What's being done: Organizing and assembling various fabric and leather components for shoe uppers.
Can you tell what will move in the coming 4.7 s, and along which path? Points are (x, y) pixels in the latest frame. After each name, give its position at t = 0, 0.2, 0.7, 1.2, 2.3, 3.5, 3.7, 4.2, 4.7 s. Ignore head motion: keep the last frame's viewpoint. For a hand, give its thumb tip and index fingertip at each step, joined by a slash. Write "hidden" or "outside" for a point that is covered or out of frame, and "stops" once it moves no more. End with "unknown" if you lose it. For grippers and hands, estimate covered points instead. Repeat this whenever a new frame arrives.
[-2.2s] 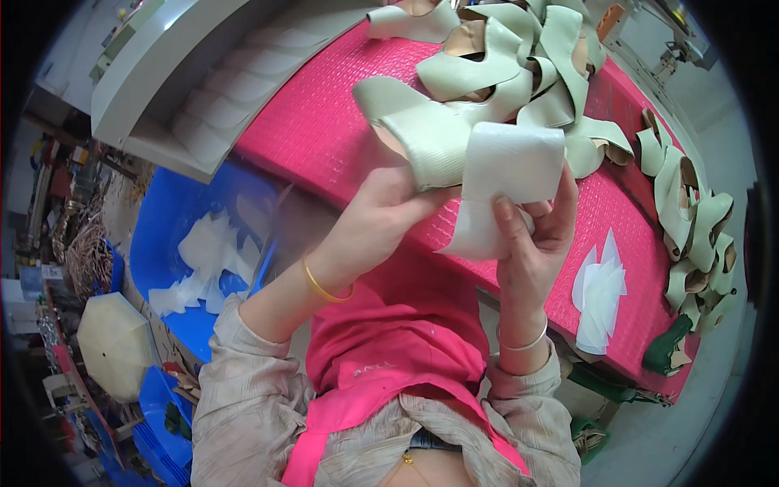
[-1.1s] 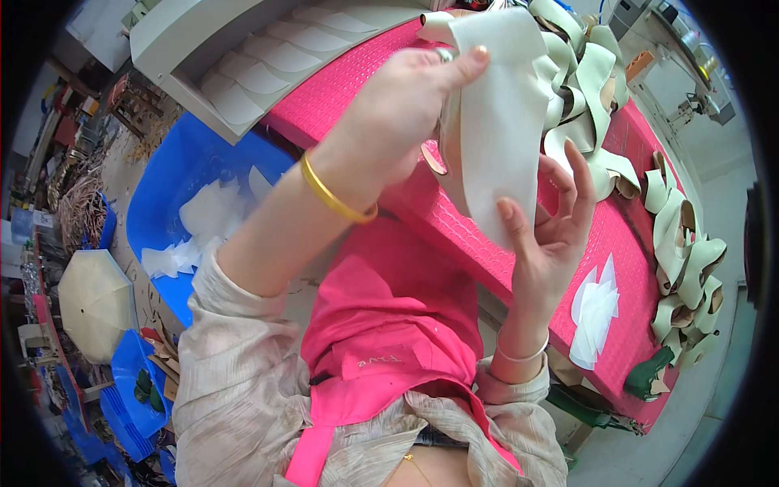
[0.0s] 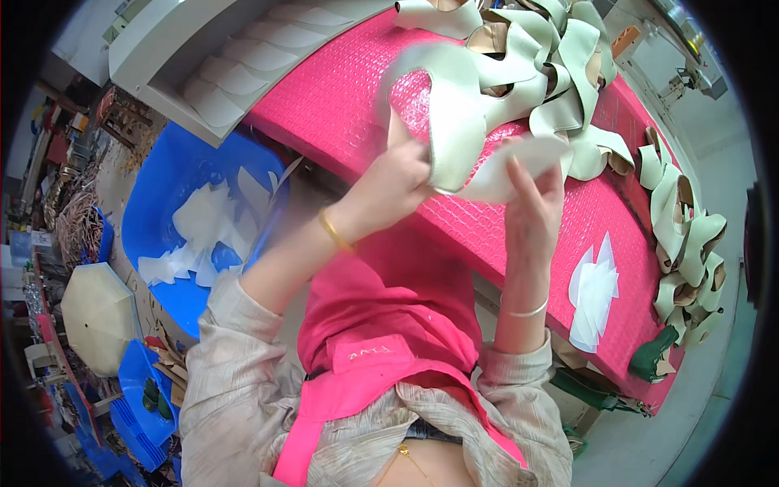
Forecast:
green shoe upper with tan lining and pale backing: (460, 131) (444, 163) (428, 185) (445, 186) (402, 144) (411, 168) (406, 133) (362, 143) (391, 161)
left hand: (436, 190)/(444, 180) (417, 214)/(426, 196) (406, 247)/(416, 238) (433, 235)/(428, 155) (355, 94)/(384, 113) (403, 207)/(413, 198) (375, 159)/(368, 144) (309, 126)/(310, 141) (279, 116)/(352, 78)
right hand: (519, 163)/(522, 144) (477, 253)/(484, 230) (447, 157)/(449, 150) (492, 177)/(482, 170) (422, 184)/(414, 198) (417, 195)/(410, 166) (390, 161)/(400, 142) (407, 152)/(404, 109) (442, 176)/(439, 179)

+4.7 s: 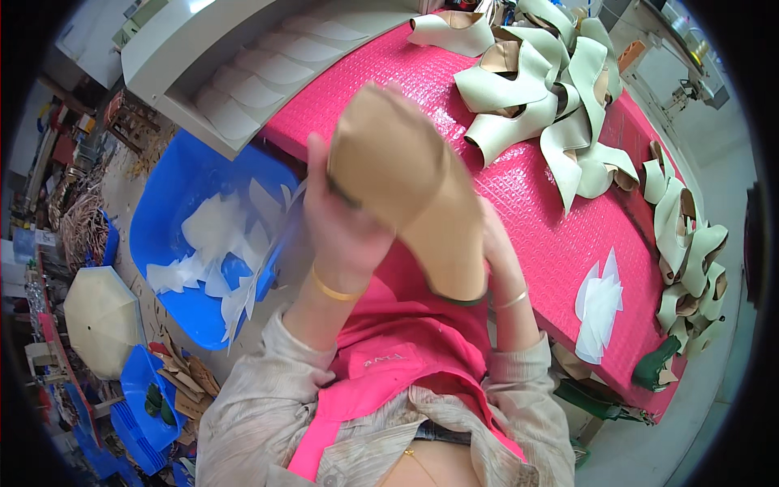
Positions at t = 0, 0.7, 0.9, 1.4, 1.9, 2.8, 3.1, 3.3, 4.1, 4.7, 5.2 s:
green shoe upper with tan lining and pale backing: (408, 183) (487, 184) (484, 183) (511, 188) (508, 230) (461, 238) (501, 217) (490, 225) (531, 163) (474, 187) (472, 184)
left hand: (301, 138)/(374, 104) (431, 126)/(479, 119) (411, 132)/(465, 126) (450, 102)/(519, 120) (417, 153)/(494, 167) (404, 228)/(442, 235) (465, 275)/(479, 285) (509, 300)/(519, 271) (537, 209)/(534, 206) (491, 242)/(483, 238) (495, 227)/(502, 212)
right hand: (454, 196)/(451, 198) (521, 173)/(543, 157) (523, 177)/(516, 168) (500, 196)/(534, 153) (582, 168)/(568, 160) (482, 229)/(495, 224) (555, 242)/(565, 235) (519, 235)/(515, 215) (573, 221)/(571, 213) (518, 237)/(518, 232) (509, 236)/(516, 228)

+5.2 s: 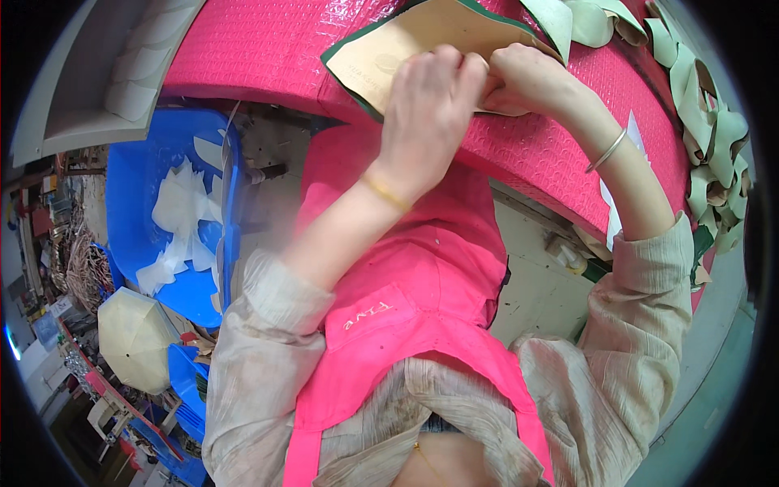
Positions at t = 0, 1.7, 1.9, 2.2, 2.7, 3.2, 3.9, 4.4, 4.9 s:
green shoe upper with tan lining and pale backing: (420, 43) (541, 45) (534, 61) (500, 73) (519, 61) (545, 46) (523, 82) (532, 88) (543, 100)
left hand: (468, 89)/(471, 66) (539, 119)/(539, 114) (485, 142)/(483, 138) (477, 150)/(484, 127) (518, 135)/(526, 112) (507, 114)/(505, 107) (431, 139)/(449, 117) (458, 152)/(479, 135) (479, 173)/(498, 142)
right hand: (495, 100)/(501, 89) (573, 79)/(552, 53) (542, 105)/(536, 98) (520, 96)/(518, 80) (527, 86)/(511, 68) (551, 105)/(549, 93) (489, 104)/(477, 96) (492, 125)/(476, 103) (534, 124)/(526, 112)

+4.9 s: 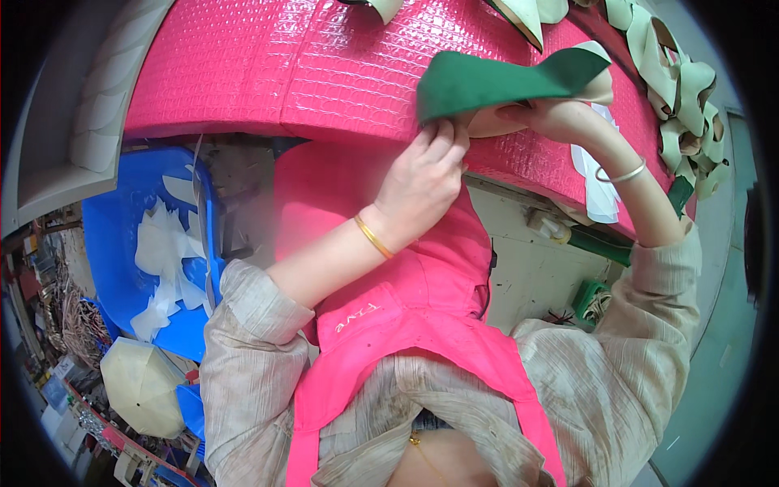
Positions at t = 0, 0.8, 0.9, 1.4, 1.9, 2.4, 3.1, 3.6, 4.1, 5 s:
green shoe upper with tan lining and pale backing: (505, 88) (511, 83) (515, 84) (524, 99) (531, 142) (519, 75) (489, 98) (470, 96) (406, 96) (442, 84)
left hand: (452, 170)/(466, 137) (483, 163)/(496, 138) (487, 162)/(501, 138) (499, 166)/(515, 140) (462, 167)/(465, 151) (420, 86)/(425, 73) (500, 185)/(511, 146) (503, 194)/(497, 153) (377, 53)/(362, 40) (460, 130)/(451, 113)
right hand: (500, 113)/(490, 101) (512, 121)/(504, 108) (508, 127)/(506, 116) (538, 110)/(524, 94) (495, 171)/(490, 138) (443, 119)/(451, 70) (558, 170)/(556, 163) (513, 97)/(510, 46) (485, 111)/(468, 93) (514, 97)/(502, 86)

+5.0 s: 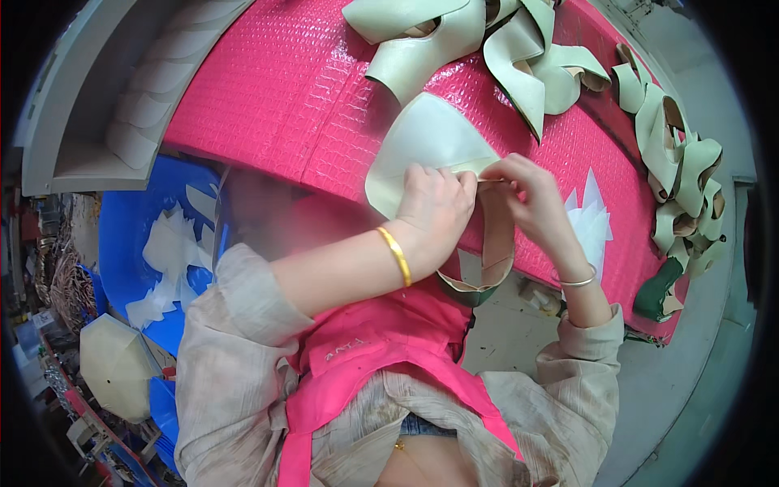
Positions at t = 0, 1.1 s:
green shoe upper with tan lining and pale backing: (444, 170) (478, 208)
left hand: (452, 214)/(446, 199) (449, 194)/(454, 187)
right hand: (507, 188)/(497, 177) (510, 218)/(509, 217)

